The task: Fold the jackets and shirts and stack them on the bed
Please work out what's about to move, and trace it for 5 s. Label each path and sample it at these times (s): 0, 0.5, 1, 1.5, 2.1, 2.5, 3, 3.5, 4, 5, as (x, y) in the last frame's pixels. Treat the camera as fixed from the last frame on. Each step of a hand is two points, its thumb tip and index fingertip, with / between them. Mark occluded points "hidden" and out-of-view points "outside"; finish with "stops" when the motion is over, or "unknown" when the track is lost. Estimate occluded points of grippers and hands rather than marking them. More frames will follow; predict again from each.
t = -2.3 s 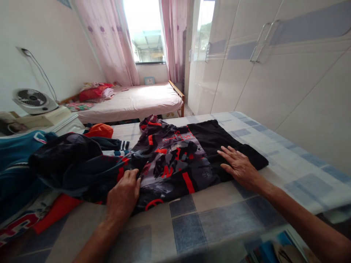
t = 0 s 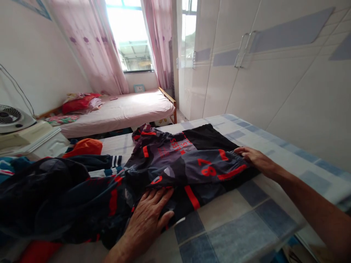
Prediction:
black and red patterned hooded jacket: (173, 169) (172, 171) (178, 173) (176, 173) (174, 175) (175, 173) (178, 173) (182, 176) (175, 175) (180, 178)
left hand: (171, 212)/(174, 190) (148, 186)/(155, 176) (165, 187)/(171, 177) (177, 192)/(173, 173) (143, 142)/(136, 145) (141, 137)/(140, 140) (145, 145)/(147, 143) (148, 173)/(150, 172) (149, 170)/(150, 171) (138, 172)/(147, 165)
right hand: (239, 152)/(233, 153) (229, 148)/(225, 138) (208, 153)/(205, 142) (217, 157)/(216, 149) (205, 130)/(202, 126) (203, 127)/(200, 128) (215, 127)/(212, 127) (223, 139)/(219, 141) (166, 128)/(167, 135) (219, 169)/(219, 177)

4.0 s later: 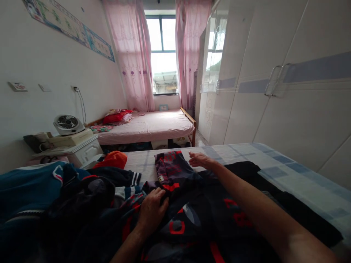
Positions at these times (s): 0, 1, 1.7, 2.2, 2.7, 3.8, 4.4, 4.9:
black and red patterned hooded jacket: (195, 212) (202, 221) (201, 218) (200, 220) (201, 219) (198, 218) (204, 221) (201, 218)
left hand: (167, 197)/(167, 200) (156, 198)/(165, 191) (146, 191)/(153, 184) (150, 191)/(156, 185) (146, 183)/(147, 180) (166, 194)/(165, 183) (177, 182)/(174, 186) (175, 181)/(176, 178)
right hand: (189, 153)/(189, 160) (260, 224)/(259, 237) (253, 170)/(250, 164) (251, 171)/(247, 167) (258, 175)/(252, 171) (242, 172)/(238, 172) (253, 153)/(250, 153) (243, 174)/(239, 171)

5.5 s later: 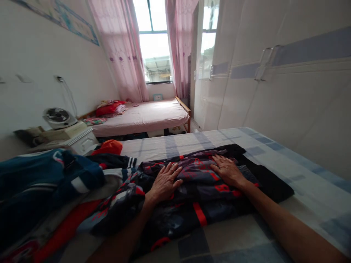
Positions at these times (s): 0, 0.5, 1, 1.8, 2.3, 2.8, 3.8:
black and red patterned hooded jacket: (192, 190) (193, 186) (187, 193) (199, 189) (198, 190) (196, 191) (194, 190)
left hand: (181, 182)/(181, 168) (95, 239)/(65, 219) (53, 193)/(60, 190) (120, 212)/(123, 195) (149, 229)/(153, 207) (133, 202)/(137, 203) (138, 195)/(142, 185)
right hand: (210, 166)/(210, 158) (214, 167)/(211, 163) (214, 167)/(211, 160) (192, 181)/(190, 171) (196, 167)/(189, 162) (180, 187)/(178, 175) (186, 182)/(183, 171)

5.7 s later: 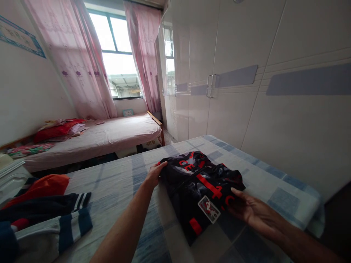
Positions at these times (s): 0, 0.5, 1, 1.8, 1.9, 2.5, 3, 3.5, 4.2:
black and red patterned hooded jacket: (200, 187) (174, 192) (159, 220) (161, 215) (163, 212) (163, 216) (166, 217) (164, 214) (165, 214)
left hand: (168, 161)/(167, 163) (129, 192)/(130, 196) (110, 246)/(110, 247) (131, 190)/(133, 185) (133, 189)/(134, 181) (129, 234)/(131, 217) (136, 185)/(136, 179) (130, 188)/(133, 184) (125, 188)/(129, 185)
right hand: (230, 191)/(229, 191) (199, 169)/(197, 170) unknown

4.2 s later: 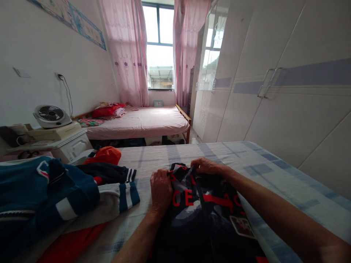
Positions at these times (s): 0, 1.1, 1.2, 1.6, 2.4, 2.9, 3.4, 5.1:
black and red patterned hooded jacket: (204, 216) (214, 211) (214, 212) (213, 218) (219, 239) outside outside hidden
left hand: (167, 176)/(170, 175) (173, 177)/(175, 174) (172, 175)/(172, 170) (183, 181)/(184, 172) (184, 189)/(183, 179) (177, 222)/(177, 203) outside/(204, 239) (168, 212)/(173, 204)
right hand: (197, 171)/(192, 171) (200, 160)/(201, 166) (204, 158)/(205, 162) (201, 171)/(197, 163) (211, 187)/(209, 173) (209, 223)/(203, 202) (211, 220)/(204, 202) unknown

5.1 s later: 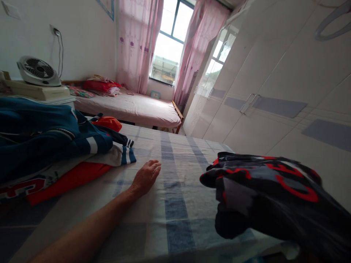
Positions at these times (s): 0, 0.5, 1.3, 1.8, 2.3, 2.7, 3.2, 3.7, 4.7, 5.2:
black and red patterned hooded jacket: hidden (265, 145) (241, 163) stops
teal and grey varsity jacket: (47, 145) (47, 145) (47, 145) (47, 145) (14, 151) (26, 150) (109, 179) (164, 198) (152, 202) (158, 199)
left hand: (160, 167)/(162, 166) (158, 167)/(160, 167) (156, 165)/(159, 168) (156, 168)/(158, 162) (56, 145)/(6, 128) (32, 106)/(33, 117) unknown

